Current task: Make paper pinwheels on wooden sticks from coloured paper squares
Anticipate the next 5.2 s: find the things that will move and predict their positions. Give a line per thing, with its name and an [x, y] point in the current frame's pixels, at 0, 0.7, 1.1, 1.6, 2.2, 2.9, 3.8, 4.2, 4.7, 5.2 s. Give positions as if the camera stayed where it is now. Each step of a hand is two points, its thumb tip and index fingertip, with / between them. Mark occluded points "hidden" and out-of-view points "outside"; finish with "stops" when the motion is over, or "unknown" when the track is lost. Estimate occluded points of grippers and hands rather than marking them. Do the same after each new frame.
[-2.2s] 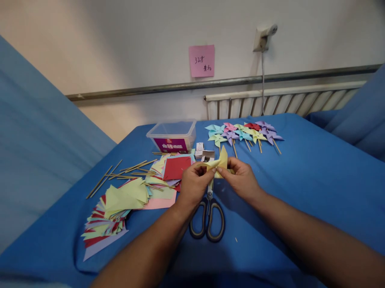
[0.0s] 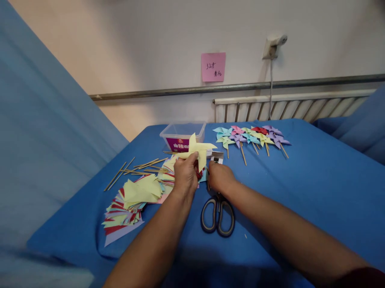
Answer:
yellow paper pinwheel head: [197, 151] [198, 150] [210, 153] [215, 159] [218, 159] stops
wooden stick: hidden [218, 188] [233, 196] [229, 192] [227, 189] [226, 188] [227, 188] [228, 188] [230, 188] [232, 193]
left hand: [201, 153]/[197, 151] [202, 152]/[199, 150] [212, 155]/[210, 154] [217, 162]/[214, 164] [222, 162]/[212, 159] [221, 163]/[213, 159] [221, 163]/[212, 159] [222, 163]/[217, 161] stops
right hand: [212, 175]/[210, 170] [218, 199]/[215, 193] [217, 174]/[218, 178] [223, 170]/[223, 174] [223, 168]/[223, 173] [222, 170]/[223, 173] [222, 168]/[225, 174] stops

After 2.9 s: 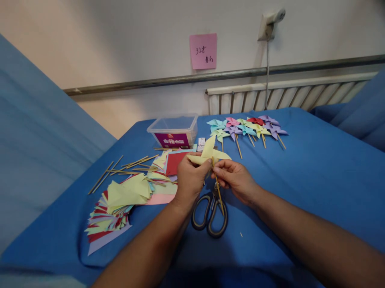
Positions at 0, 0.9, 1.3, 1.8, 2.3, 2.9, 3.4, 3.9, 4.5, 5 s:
yellow paper pinwheel head: [209, 155] [209, 156] [209, 156] [209, 157] [210, 157] [209, 158] [206, 155] [216, 148] [210, 155] [214, 161]
wooden stick: [218, 188] [219, 188] [220, 187] [221, 188] [225, 194] [225, 195] [224, 186] [226, 179] [215, 188] [210, 196]
left hand: [212, 160]/[203, 156] [212, 160]/[203, 156] [213, 160]/[208, 157] [213, 159]/[208, 158] [213, 159]/[207, 160] [213, 160]/[208, 160] [209, 155]/[204, 157] [201, 150]/[199, 147] [211, 155]/[208, 154] [214, 159]/[214, 157]
right hand: [213, 168]/[215, 171] [212, 167]/[216, 173] [212, 167]/[217, 173] [213, 167]/[218, 173] [213, 167]/[217, 174] [212, 168]/[216, 175] [211, 168]/[217, 173] [218, 160]/[220, 167] [209, 170]/[213, 176] [218, 163]/[219, 159]

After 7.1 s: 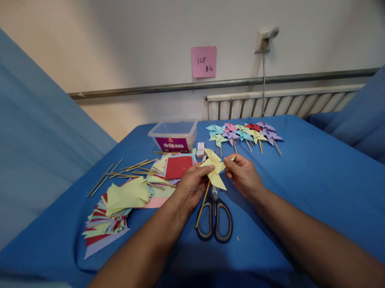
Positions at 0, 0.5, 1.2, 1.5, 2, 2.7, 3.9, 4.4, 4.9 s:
right hand: [224, 159]/[226, 163] [216, 171]/[220, 164] [220, 170]/[222, 163] [223, 171]/[225, 165] [224, 176]/[230, 171] [221, 178]/[222, 170] [228, 155]/[230, 159] [217, 170]/[218, 168] [221, 164]/[222, 163]

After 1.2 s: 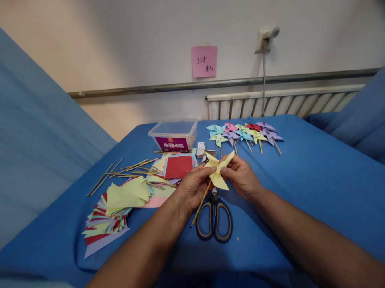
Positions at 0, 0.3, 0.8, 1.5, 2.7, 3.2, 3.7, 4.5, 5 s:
yellow paper pinwheel head: [218, 168] [220, 171] [218, 171] [218, 171] [215, 169] [216, 166] [217, 166] [222, 176] [225, 180]
wooden stick: [202, 200] [202, 202] [200, 203] [200, 201] [198, 200] [199, 200] [199, 199] [200, 204] [201, 209]
left hand: [220, 170]/[220, 166] [221, 171]/[223, 168] [220, 172]/[219, 166] [219, 172]/[219, 165] [218, 169]/[217, 165] [216, 167]/[217, 164] [217, 168]/[217, 163] [225, 178]/[217, 176] [226, 180]/[224, 177]
right hand: [220, 169]/[222, 163] [223, 171]/[225, 165] [224, 176]/[230, 171] [221, 177]/[222, 170] [228, 155]/[230, 159] [217, 170]/[218, 168] [221, 164]/[222, 163] [225, 165]/[228, 170] [227, 159]/[227, 167]

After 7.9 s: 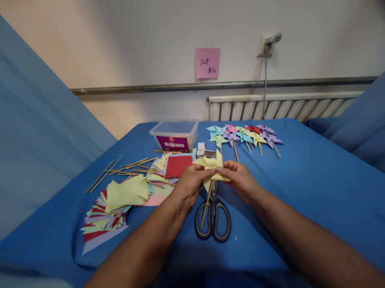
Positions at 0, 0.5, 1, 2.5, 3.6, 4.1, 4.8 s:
yellow paper pinwheel head: [212, 168] [219, 164] [219, 165] [207, 162] [220, 175] [216, 170] [207, 162]
wooden stick: [207, 202] [214, 202] [209, 202] [200, 194] [199, 209] [202, 203] [207, 194]
left hand: [219, 171]/[217, 169] [215, 163]/[220, 164] [215, 160]/[218, 165] [210, 161]/[209, 160] [222, 174]/[221, 173] [217, 168]/[215, 167] [211, 162]/[208, 161]
right hand: [217, 168]/[219, 171] [222, 165]/[219, 161] [222, 165]/[218, 161] [222, 161]/[218, 169] [227, 158]/[224, 161] [231, 154]/[230, 160] [204, 183]/[209, 184]

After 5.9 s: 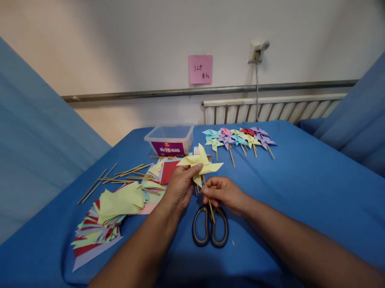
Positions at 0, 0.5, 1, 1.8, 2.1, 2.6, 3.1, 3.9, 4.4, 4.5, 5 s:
yellow paper pinwheel head: [200, 164] [194, 162] [213, 149] [215, 149] [215, 149] [215, 150] [217, 150] [214, 142] [213, 144] [213, 145] [216, 150]
wooden stick: [208, 197] [205, 193] [219, 173] [220, 167] [219, 167] [218, 167] [217, 168] [216, 167] [215, 169] [215, 169] [218, 171]
left hand: [205, 164]/[204, 164] [199, 161]/[197, 160] [198, 159]/[198, 158] [201, 167]/[201, 165] [202, 168]/[202, 165] [204, 169]/[204, 166] [205, 169]/[205, 167] [212, 156]/[207, 151] [204, 153]/[201, 149] [204, 154]/[201, 149] [201, 154]/[197, 153]
right hand: [201, 189]/[205, 194] [198, 191]/[205, 192] [213, 168]/[220, 175] [220, 163]/[221, 167] [219, 163]/[220, 167] [219, 163]/[220, 167] [219, 163]/[220, 168] [216, 164]/[218, 170] [215, 165]/[217, 173] [215, 165]/[217, 173] [218, 166]/[220, 172]

